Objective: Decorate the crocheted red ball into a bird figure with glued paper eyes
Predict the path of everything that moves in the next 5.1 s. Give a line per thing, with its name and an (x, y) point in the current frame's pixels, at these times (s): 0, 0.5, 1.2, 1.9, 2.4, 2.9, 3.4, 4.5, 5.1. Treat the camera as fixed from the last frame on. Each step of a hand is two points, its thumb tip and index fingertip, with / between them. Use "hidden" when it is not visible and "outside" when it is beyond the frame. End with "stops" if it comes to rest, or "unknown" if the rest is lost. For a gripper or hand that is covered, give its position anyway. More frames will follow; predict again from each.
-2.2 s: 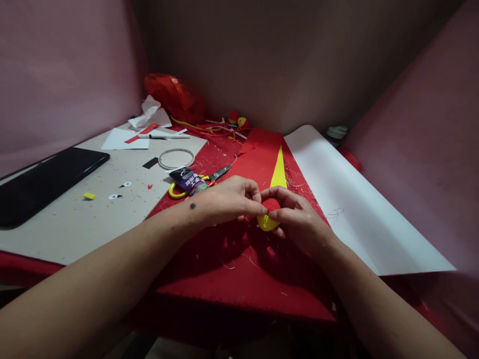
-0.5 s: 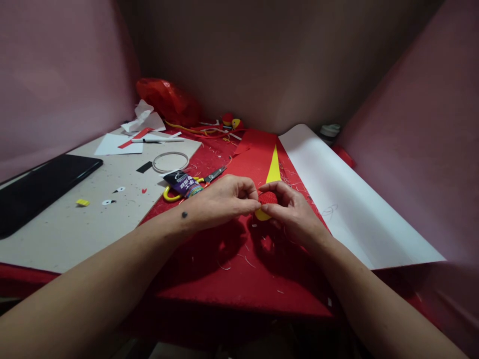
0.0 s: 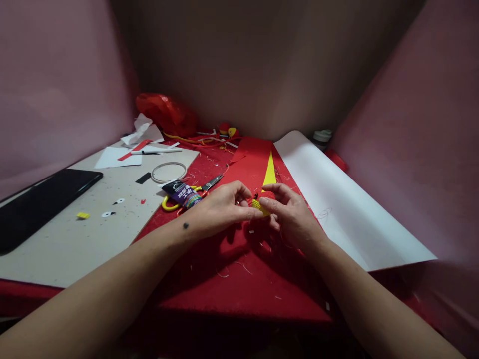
red and yellow crocheted ball: (263, 203) (261, 200) (266, 201) (274, 193) (270, 193) stops
black and purple glue tube: (182, 194) (182, 194) (182, 194) (182, 194) (182, 194) (190, 201) (185, 183) (236, 150) (238, 152)
left hand: (265, 212)/(253, 203) (270, 209)/(259, 200) (263, 215)/(271, 193) (237, 173)/(236, 161) (167, 185)/(159, 183) (194, 186)/(165, 173) (185, 167)/(176, 176) (236, 147)/(229, 153) (239, 147)/(232, 157)
right hand: (259, 198)/(264, 190) (267, 191)/(265, 186) (277, 187)/(249, 196) (287, 192)/(280, 184) (283, 197)/(280, 185) (280, 199)/(279, 187) (281, 198)/(278, 186) (281, 196)/(275, 187) (279, 198)/(272, 187)

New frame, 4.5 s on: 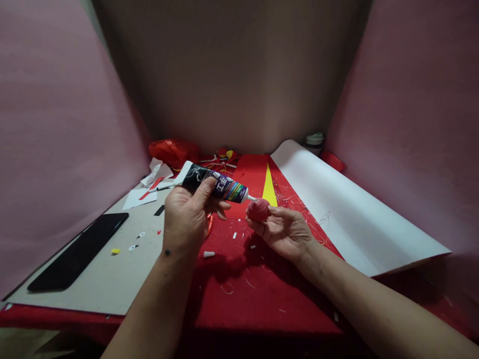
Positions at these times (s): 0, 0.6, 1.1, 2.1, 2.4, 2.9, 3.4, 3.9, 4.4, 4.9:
left hand: (218, 178)/(214, 183) (220, 178)/(217, 186) (218, 179)/(215, 185) (217, 179)/(216, 187) (216, 179)/(213, 187) (216, 180)/(213, 187) (215, 179)/(209, 185) (217, 180)/(214, 189) (215, 182)/(213, 194) (216, 183)/(216, 194)

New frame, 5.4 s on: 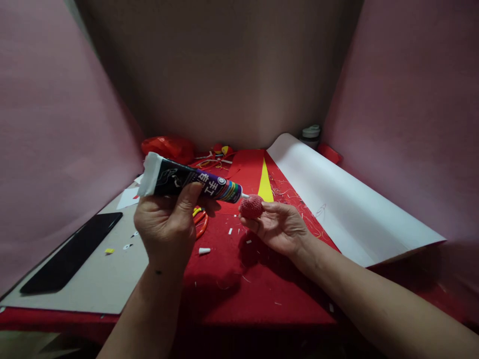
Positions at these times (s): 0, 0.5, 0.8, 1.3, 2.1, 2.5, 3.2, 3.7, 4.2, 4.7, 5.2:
left hand: (203, 182)/(201, 189) (204, 192)/(205, 198) (203, 194)/(204, 195) (201, 195)/(198, 199) (184, 211)/(185, 211) (136, 214)/(132, 207) (155, 234)/(152, 238) (153, 234)/(149, 237) (200, 202)/(194, 196) (233, 196)/(239, 187) (235, 198)/(241, 189)
right hand: (261, 207)/(255, 199) (261, 205)/(256, 198) (262, 205)/(258, 197) (263, 204)/(257, 196) (262, 206)/(258, 197) (261, 208)/(259, 198) (258, 210)/(256, 200) (256, 211)/(255, 201) (257, 211)/(252, 202) (255, 211)/(248, 204) (253, 213)/(247, 204)

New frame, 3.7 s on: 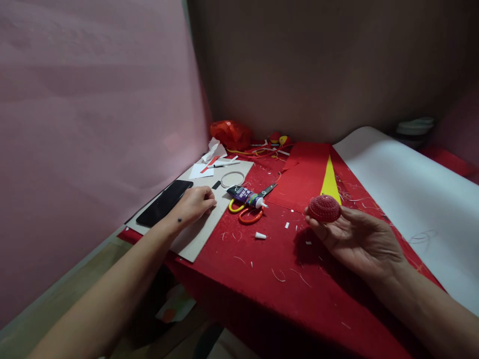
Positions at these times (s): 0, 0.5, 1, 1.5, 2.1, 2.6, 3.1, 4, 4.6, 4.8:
left hand: (217, 204)/(214, 205) (278, 185)/(272, 178) (316, 187)/(330, 178) (316, 190)/(329, 181) (314, 190)/(329, 183) (316, 189)/(329, 184) (318, 191)/(332, 180) (317, 197)/(317, 203) (316, 196)/(316, 206) (316, 197)/(316, 208)

